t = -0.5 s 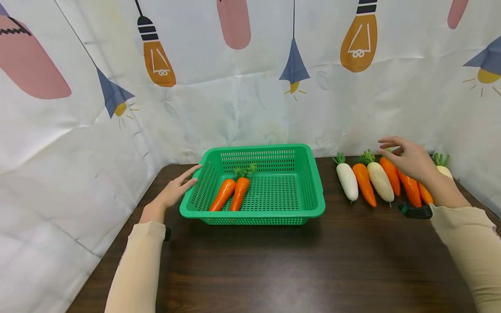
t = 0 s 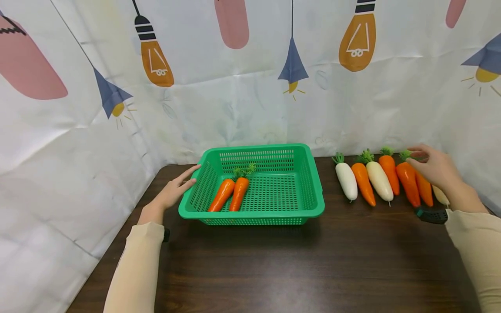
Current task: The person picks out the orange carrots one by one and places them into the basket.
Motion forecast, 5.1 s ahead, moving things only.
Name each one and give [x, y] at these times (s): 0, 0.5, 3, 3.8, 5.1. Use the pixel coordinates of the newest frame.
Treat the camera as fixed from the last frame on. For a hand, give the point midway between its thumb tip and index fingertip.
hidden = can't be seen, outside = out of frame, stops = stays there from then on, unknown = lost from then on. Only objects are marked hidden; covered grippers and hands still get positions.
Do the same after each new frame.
orange carrot: [409, 183] [409, 183] [411, 180] [409, 173] [366, 157]
right hand: [404, 153] [405, 166] [404, 169] [404, 159] [361, 140]

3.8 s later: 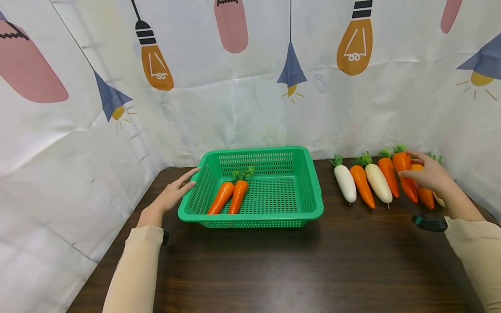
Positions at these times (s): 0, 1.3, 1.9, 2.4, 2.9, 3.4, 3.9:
orange carrot: [406, 175] [363, 160] [335, 160] [312, 160] [293, 158] [282, 156] [275, 156]
right hand: [401, 161] [359, 143] [331, 144] [308, 144] [287, 144] [276, 141] [268, 141]

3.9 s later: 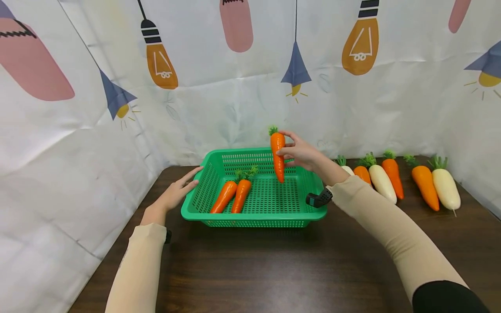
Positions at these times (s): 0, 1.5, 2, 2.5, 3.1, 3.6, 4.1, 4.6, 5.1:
orange carrot: [279, 156] [261, 165] [259, 181] [259, 186] [258, 190] [257, 193] [256, 194] [256, 194] [261, 195]
right hand: [271, 141] [249, 152] [246, 169] [246, 175] [247, 180] [247, 184] [250, 187] [252, 187] [254, 179]

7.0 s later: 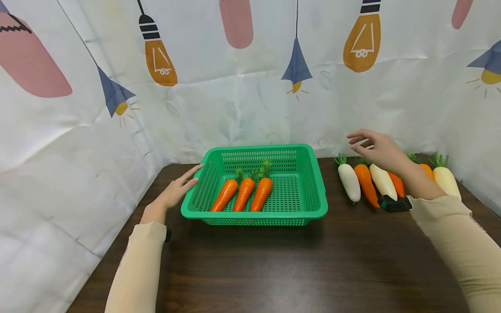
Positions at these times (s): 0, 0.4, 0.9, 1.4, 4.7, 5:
orange carrot: [396, 182] [396, 182] [396, 182] [396, 182] [408, 176] [405, 173]
right hand: [343, 142] [366, 146] [385, 153] [395, 158] [405, 161] [403, 157]

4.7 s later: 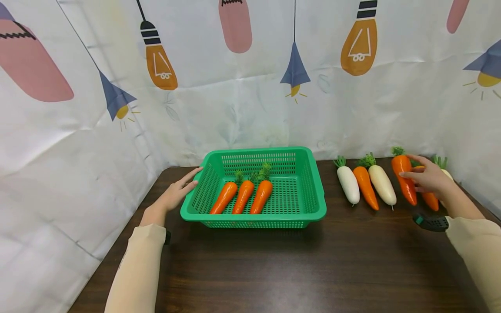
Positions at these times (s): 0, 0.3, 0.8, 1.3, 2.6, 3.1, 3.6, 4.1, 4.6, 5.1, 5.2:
orange carrot: [405, 177] [402, 175] [393, 171] [384, 169] [342, 172] [326, 173] [310, 171] [298, 168] [285, 170] [278, 173] [277, 173]
right hand: [403, 162] [401, 159] [392, 154] [381, 150] [335, 155] [318, 156] [300, 153] [287, 151] [273, 154] [266, 158] [265, 159]

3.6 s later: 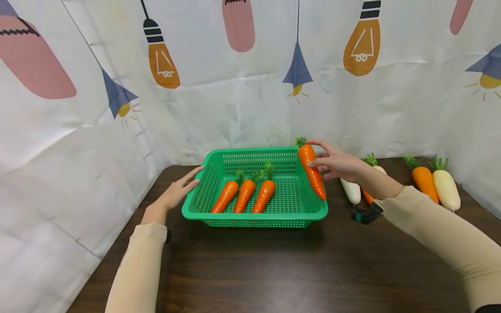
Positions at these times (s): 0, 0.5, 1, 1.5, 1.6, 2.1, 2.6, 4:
orange carrot: [312, 170] [300, 168] [286, 169] [280, 172] [278, 173] [277, 181] [275, 187] [270, 196]
right hand: [302, 152] [289, 151] [275, 154] [268, 158] [266, 158] [264, 168] [267, 175] [262, 185]

